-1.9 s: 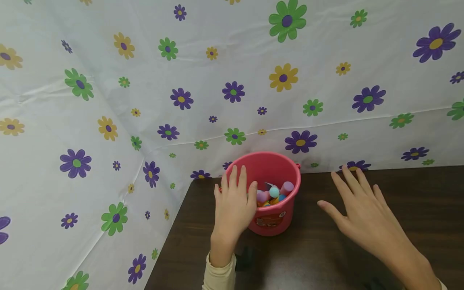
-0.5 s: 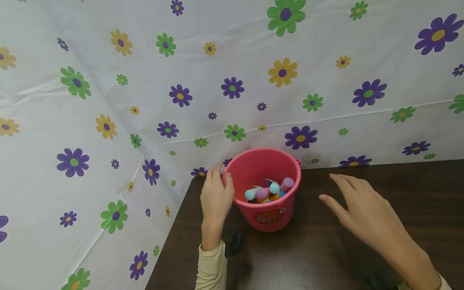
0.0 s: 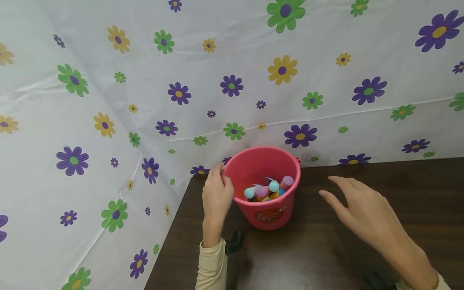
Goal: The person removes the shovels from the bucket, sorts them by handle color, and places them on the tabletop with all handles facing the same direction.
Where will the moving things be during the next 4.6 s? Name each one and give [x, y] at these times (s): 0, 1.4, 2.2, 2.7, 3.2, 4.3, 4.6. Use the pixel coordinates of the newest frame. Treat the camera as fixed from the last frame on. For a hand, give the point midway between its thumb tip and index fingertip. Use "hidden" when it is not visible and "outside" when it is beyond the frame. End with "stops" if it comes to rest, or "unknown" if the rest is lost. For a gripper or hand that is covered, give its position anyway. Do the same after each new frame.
right hand: [328, 188] [325, 189] [315, 182] [295, 176] [280, 173] [273, 178] [270, 182]

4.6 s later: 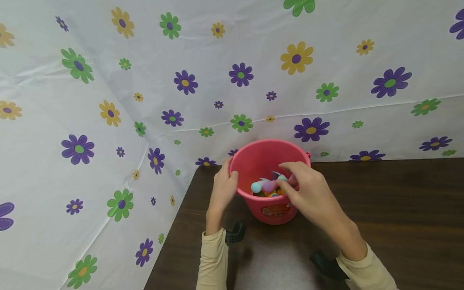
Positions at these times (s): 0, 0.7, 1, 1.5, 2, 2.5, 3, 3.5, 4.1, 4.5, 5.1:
right hand: [278, 179] [273, 183] [272, 182] [274, 181] [282, 175] [290, 171] [289, 170] [293, 172] [288, 174] [294, 170] [289, 171]

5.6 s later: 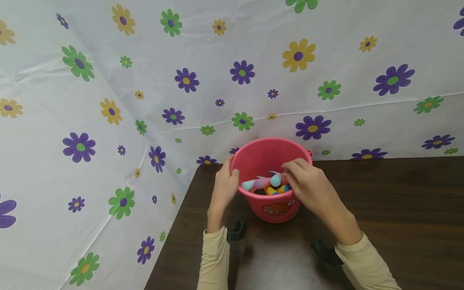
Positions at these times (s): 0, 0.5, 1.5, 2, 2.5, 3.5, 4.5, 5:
purple toy shovel with pink handle: [285, 177] [287, 174] [286, 173] [296, 175] [298, 175] [305, 174] [316, 173] [330, 173]
right hand: [283, 175] [283, 176] [285, 173] [298, 168] [301, 167] [316, 162] [342, 165] [369, 160]

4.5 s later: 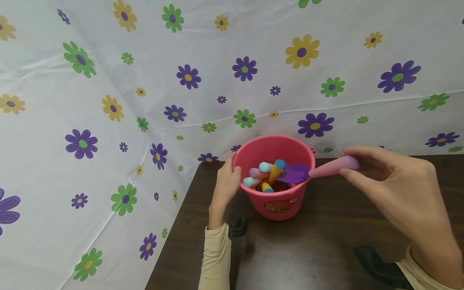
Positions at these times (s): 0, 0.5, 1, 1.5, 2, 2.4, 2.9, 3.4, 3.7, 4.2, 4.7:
purple toy shovel with pink handle: [319, 171] [333, 171] [344, 169] [357, 159] [368, 156] [374, 154] [378, 158] [378, 163] [377, 164] [380, 166] [384, 168]
right hand: [346, 163] [373, 158] [388, 158] [403, 151] [417, 147] [418, 145] [418, 146] [410, 148] [413, 148] [415, 150] [414, 155]

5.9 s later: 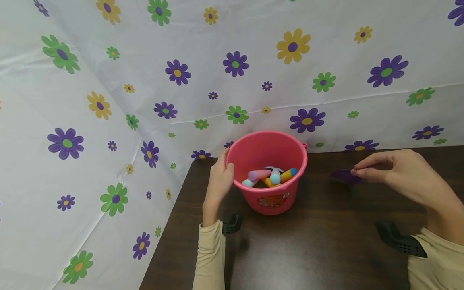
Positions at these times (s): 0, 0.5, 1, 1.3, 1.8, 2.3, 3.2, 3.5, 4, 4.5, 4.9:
purple toy shovel with pink handle: [355, 173] [357, 174] [357, 185] [357, 191] [351, 194] [350, 193] [348, 193] [343, 189] stops
right hand: [361, 173] [376, 173] unknown

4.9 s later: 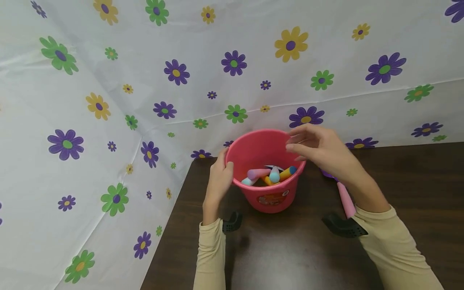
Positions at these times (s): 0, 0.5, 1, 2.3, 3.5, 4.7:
purple toy garden tool with pink handle: [259, 173] [259, 173] [259, 173] [259, 163] [267, 157] [277, 149]
right hand: [289, 142] [254, 162] [249, 169] [255, 165] [262, 152] [277, 148]

